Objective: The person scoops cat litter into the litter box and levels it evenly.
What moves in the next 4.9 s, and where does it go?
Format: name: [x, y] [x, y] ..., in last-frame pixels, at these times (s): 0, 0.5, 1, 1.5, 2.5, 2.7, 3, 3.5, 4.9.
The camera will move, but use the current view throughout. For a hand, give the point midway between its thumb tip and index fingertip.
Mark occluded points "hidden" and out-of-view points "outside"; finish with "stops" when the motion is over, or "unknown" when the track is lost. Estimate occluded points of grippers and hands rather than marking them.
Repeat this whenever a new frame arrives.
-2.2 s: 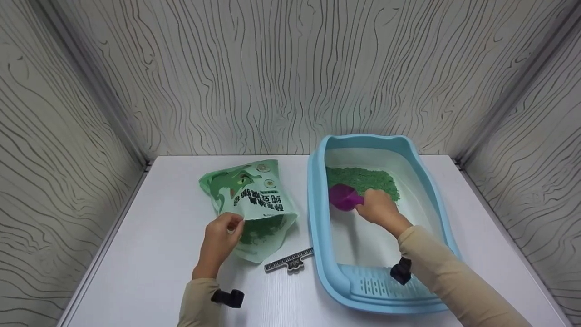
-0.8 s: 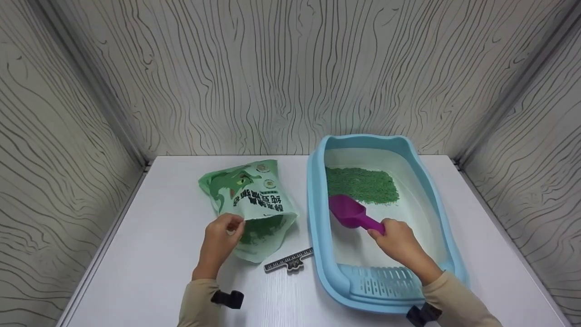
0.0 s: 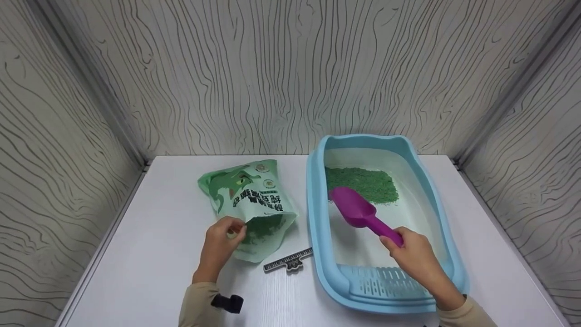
purple plastic scoop: [362, 213] [364, 214] [360, 214] [339, 230] [305, 253] [299, 260] [291, 273] [277, 290] [253, 293]
right hand: [392, 247] [394, 250] [393, 253] [376, 265] [345, 284] [339, 291] [332, 302] [317, 318] [292, 319]

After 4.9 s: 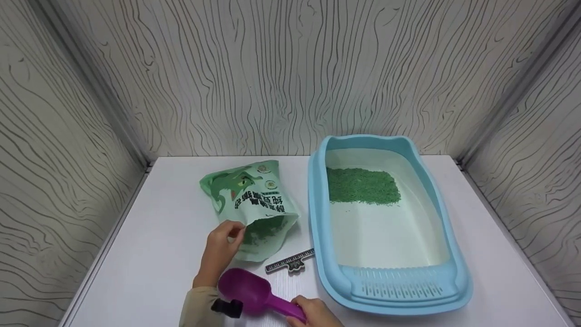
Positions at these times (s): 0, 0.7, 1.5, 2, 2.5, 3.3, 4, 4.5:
left hand: [252, 237] [252, 239] [242, 246] [234, 252] [227, 258] [220, 259] [205, 254] [205, 251]
right hand: [294, 321] [298, 323] [298, 319] [294, 318] [290, 316] [290, 292] [288, 263] [295, 240]

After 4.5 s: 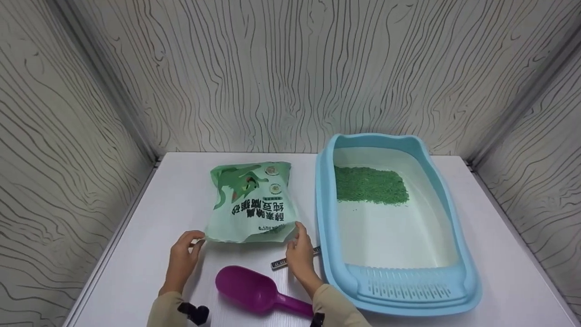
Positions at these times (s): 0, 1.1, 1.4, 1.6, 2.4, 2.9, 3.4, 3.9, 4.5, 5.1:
right hand: [301, 238] [303, 239] [302, 237] [301, 236] [306, 232] [308, 233] [309, 231] [310, 233] [310, 234] [308, 249]

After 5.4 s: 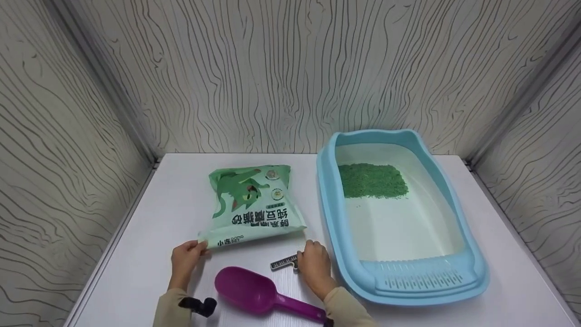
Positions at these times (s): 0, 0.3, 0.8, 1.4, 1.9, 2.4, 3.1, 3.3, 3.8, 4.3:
metal bag clip: [294, 261] [294, 261] [297, 259] [294, 260] [288, 249] [271, 250] [265, 243] [264, 242] [260, 240] hidden
right hand: [309, 260] [312, 265] [311, 269] [308, 265] [297, 258] [279, 262] [273, 256] [271, 255] [268, 251] unknown

